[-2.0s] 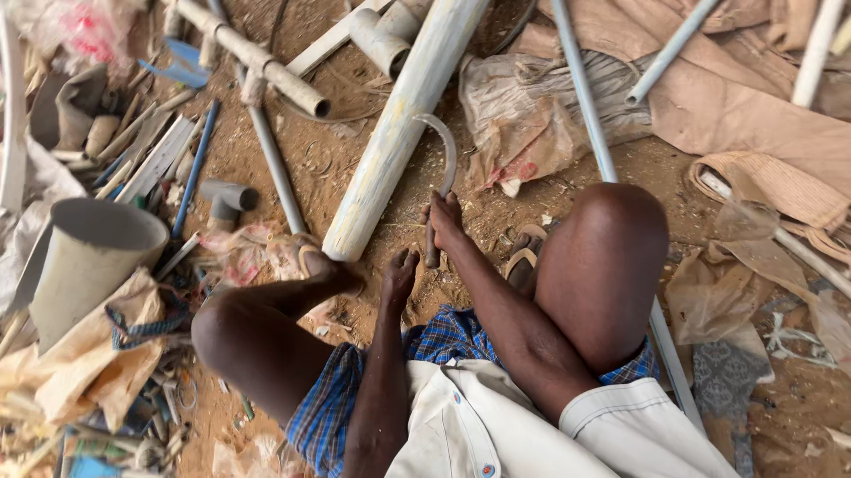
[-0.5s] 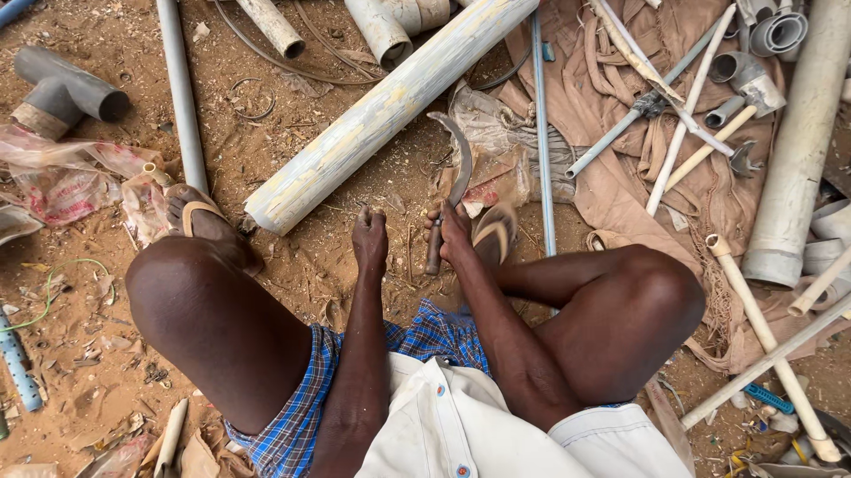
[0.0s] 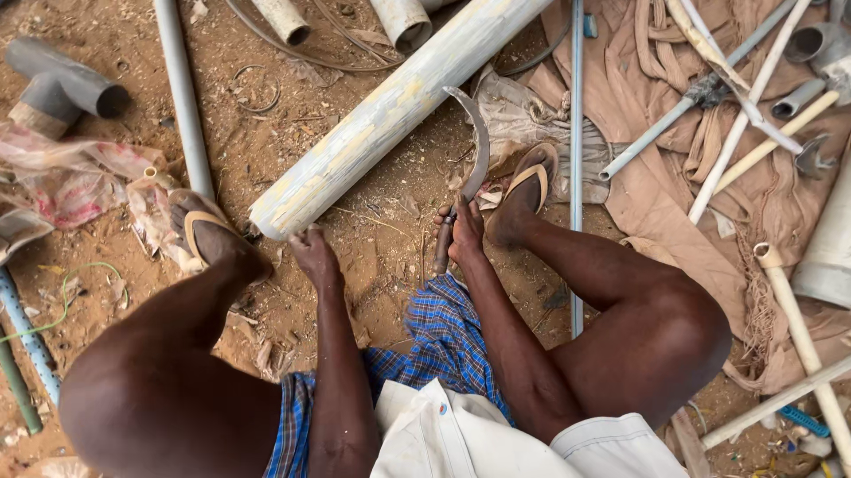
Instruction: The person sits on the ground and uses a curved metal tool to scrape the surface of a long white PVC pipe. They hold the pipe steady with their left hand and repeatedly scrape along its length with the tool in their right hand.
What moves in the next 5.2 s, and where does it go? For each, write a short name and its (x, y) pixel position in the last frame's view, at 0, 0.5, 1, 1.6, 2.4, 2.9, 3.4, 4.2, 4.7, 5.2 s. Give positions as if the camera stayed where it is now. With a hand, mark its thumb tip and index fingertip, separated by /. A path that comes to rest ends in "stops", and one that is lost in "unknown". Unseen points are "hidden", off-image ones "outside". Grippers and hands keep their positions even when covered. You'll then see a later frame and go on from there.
curved metal sickle: (480, 165) (491, 151) (499, 157) (495, 160) (516, 146) (497, 138) (449, 170) (497, 135) (506, 117) (487, 118)
long thick white PVC pipe with red end: (396, 109) (374, 143) (400, 149) (388, 146) (416, 164) (415, 172) (413, 173) (396, 174) (387, 171) (380, 175)
left hand: (315, 229)/(307, 232) (258, 222)/(230, 243) (272, 242)/(283, 251) (373, 185)/(338, 141) (378, 222)/(350, 184) (376, 223)/(344, 183) (375, 217)/(344, 183) (365, 204)/(330, 170) (358, 193)/(329, 169) (352, 195)/(335, 187)
right hand: (461, 198)/(458, 202) (471, 180)/(466, 185) (481, 185)/(478, 185) (480, 192)/(474, 194) (492, 185)/(489, 187) (481, 169)/(479, 175) (443, 209)/(442, 216) (480, 168)/(482, 166) (490, 147)/(493, 152) (477, 153)/(482, 155)

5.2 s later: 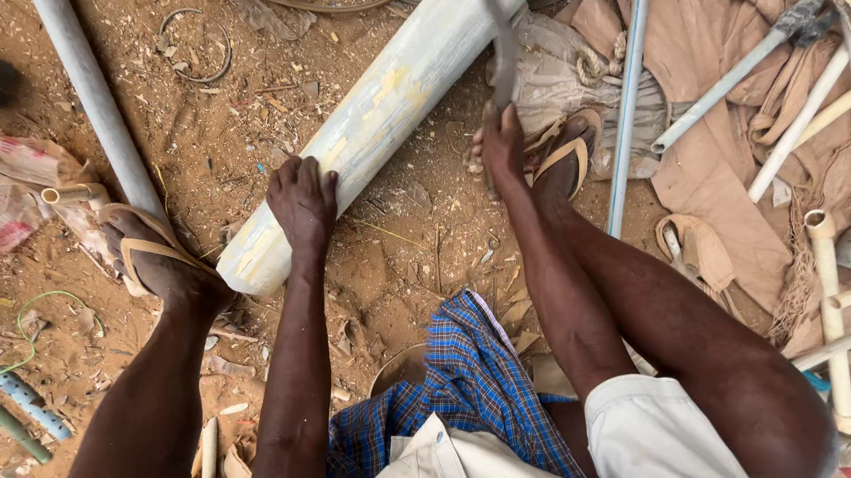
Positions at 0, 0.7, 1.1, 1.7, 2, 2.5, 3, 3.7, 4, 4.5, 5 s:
curved metal sickle: (505, 61) (495, 77) (522, 54) (547, 54) (445, 129) (443, 138) (453, 128) (454, 132) (510, 120) (555, 106) (530, 84)
long thick white PVC pipe with red end: (367, 125) (373, 121) (370, 122) (366, 128) (359, 130) (366, 127) (362, 127) (363, 129) (371, 133) (429, 133) (414, 138)
left hand: (337, 178)/(314, 167) (358, 193)/(309, 159) (361, 192)/(310, 161) (351, 176)/(302, 150) (350, 174)/(302, 149) (351, 175)/(303, 148) (351, 173)/(303, 148) (353, 166)/(306, 133) (374, 174)/(322, 122) (405, 207)/(379, 174) (399, 199)/(350, 163)
right hand: (491, 114)/(496, 109) (492, 124)/(500, 121) (500, 102)/(500, 104) (523, 95)/(516, 99) (453, 171)/(453, 170) (437, 184)/(436, 186) (452, 175)/(450, 178) (455, 179)/(451, 187) (490, 162)/(485, 160) (524, 142)/(515, 142) (518, 132)/(517, 126)

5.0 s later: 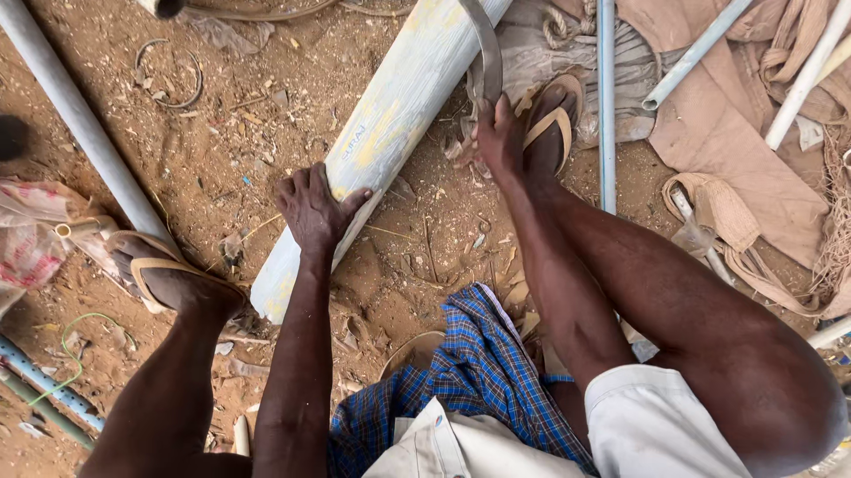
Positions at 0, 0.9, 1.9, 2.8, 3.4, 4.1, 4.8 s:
curved metal sickle: (491, 56) (447, 105) (514, 12) (514, 22) (468, 72) (480, 57) (520, 19)
long thick white PVC pipe with red end: (378, 135) (384, 127) (385, 137) (385, 146) (392, 139) (395, 140) (401, 137)
left hand: (373, 199)/(321, 172) (370, 193)/(321, 166) (371, 194)/(321, 164) (374, 198)/(324, 165) (382, 197)/(330, 166) (388, 202)/(336, 174) (393, 207)/(342, 179)
right hand: (486, 109)/(488, 102) (456, 146)/(457, 143) (512, 59)/(522, 54) (511, 61)/(521, 60) (481, 110)/(490, 101) (485, 93)/(505, 82) (519, 72)/(541, 57)

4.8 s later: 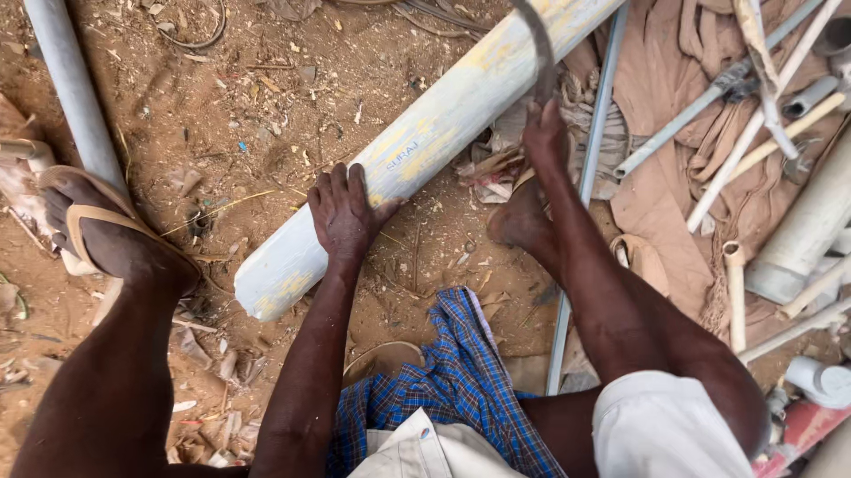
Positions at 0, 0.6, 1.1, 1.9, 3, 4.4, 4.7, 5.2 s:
curved metal sickle: (545, 61) (539, 83) (547, 84) (495, 136) (522, 99) (503, 112) (434, 176) (453, 166)
long thick white PVC pipe with red end: (425, 141) (428, 145) (427, 139) (434, 144) (425, 146) (406, 155) (407, 153) (418, 154)
left hand: (404, 206)/(358, 169) (406, 211)/(358, 175) (403, 207)/(358, 173) (403, 212)/(355, 166) (399, 223)/(358, 180) (387, 226)/(344, 186) (388, 228)/(345, 188) (387, 236)/(351, 187)
right hand: (537, 106)/(554, 98) (518, 129)/(530, 128) (511, 138)/(512, 138) (475, 180)/(477, 181) (495, 142)/(489, 149) (482, 151)/(493, 150) (427, 215)/(420, 214) (443, 199)/(442, 196)

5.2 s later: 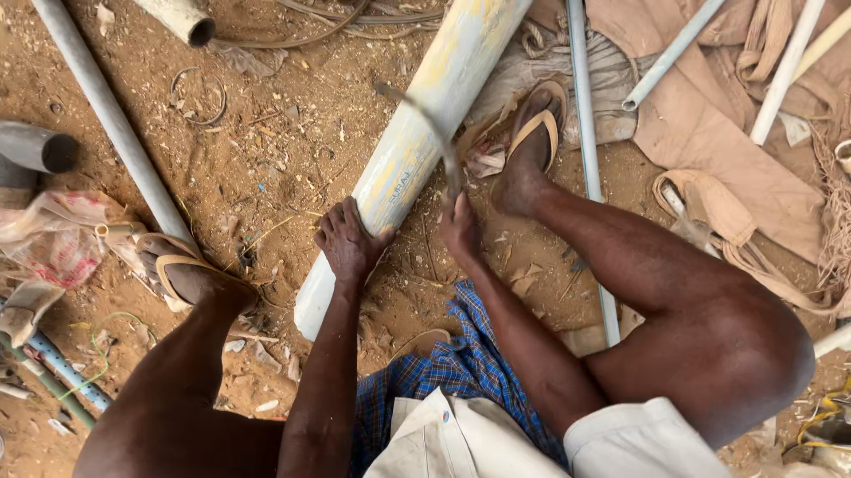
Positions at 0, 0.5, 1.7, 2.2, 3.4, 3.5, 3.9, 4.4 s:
curved metal sickle: (449, 157) (500, 77) (497, 84) (503, 90) (479, 102) (508, 62) (459, 137) (475, 122)
right hand: (445, 191)/(448, 188) (484, 124)/(486, 128) (484, 133)/(490, 131) (488, 136)/(503, 127) (470, 140)/(483, 134) (491, 106)/(501, 105) (452, 184)/(459, 180) (466, 168)/(473, 169)

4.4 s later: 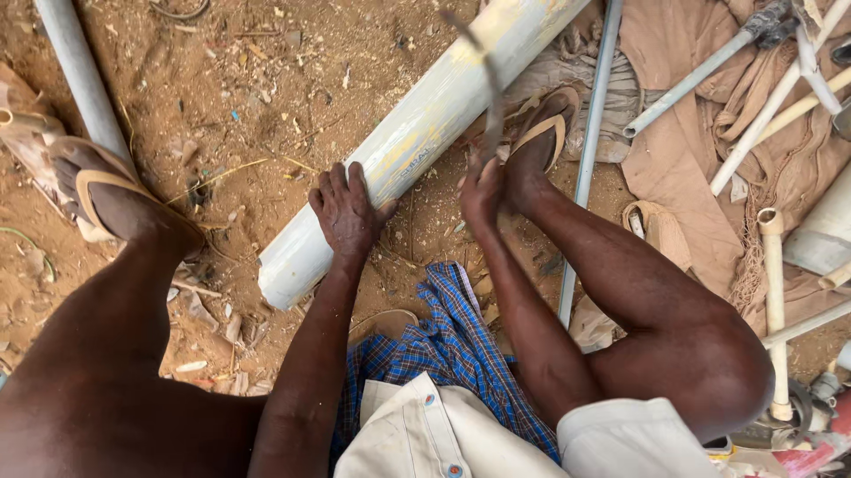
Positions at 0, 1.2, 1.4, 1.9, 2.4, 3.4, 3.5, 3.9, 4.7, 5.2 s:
curved metal sickle: (495, 109) (542, 69) (500, 113) (540, 74) (557, 52) (502, 105) (512, 89) (496, 130) (467, 124) (461, 120)
long thick white PVC pipe with red end: (418, 135) (424, 136) (421, 134) (435, 127) (421, 126) (426, 129) (423, 128) (466, 96) (474, 66) (502, 39)
left hand: (393, 206)/(352, 163) (426, 175)/(390, 130) (425, 172)/(387, 129) (425, 171)/(388, 129) (424, 171)/(387, 130) (425, 169)/(387, 126) (423, 169)/(382, 127) (423, 171)/(381, 130) (419, 165)/(378, 131) (420, 161)/(377, 124)
right hand: (475, 152)/(478, 155) (508, 109)/(516, 108) (472, 161)/(470, 163) (508, 111)/(516, 110) (528, 110)/(517, 120) (478, 154)/(477, 157) (494, 134)/(486, 141) (475, 161)/(486, 158) (454, 169)/(451, 173) (451, 154)/(451, 162)

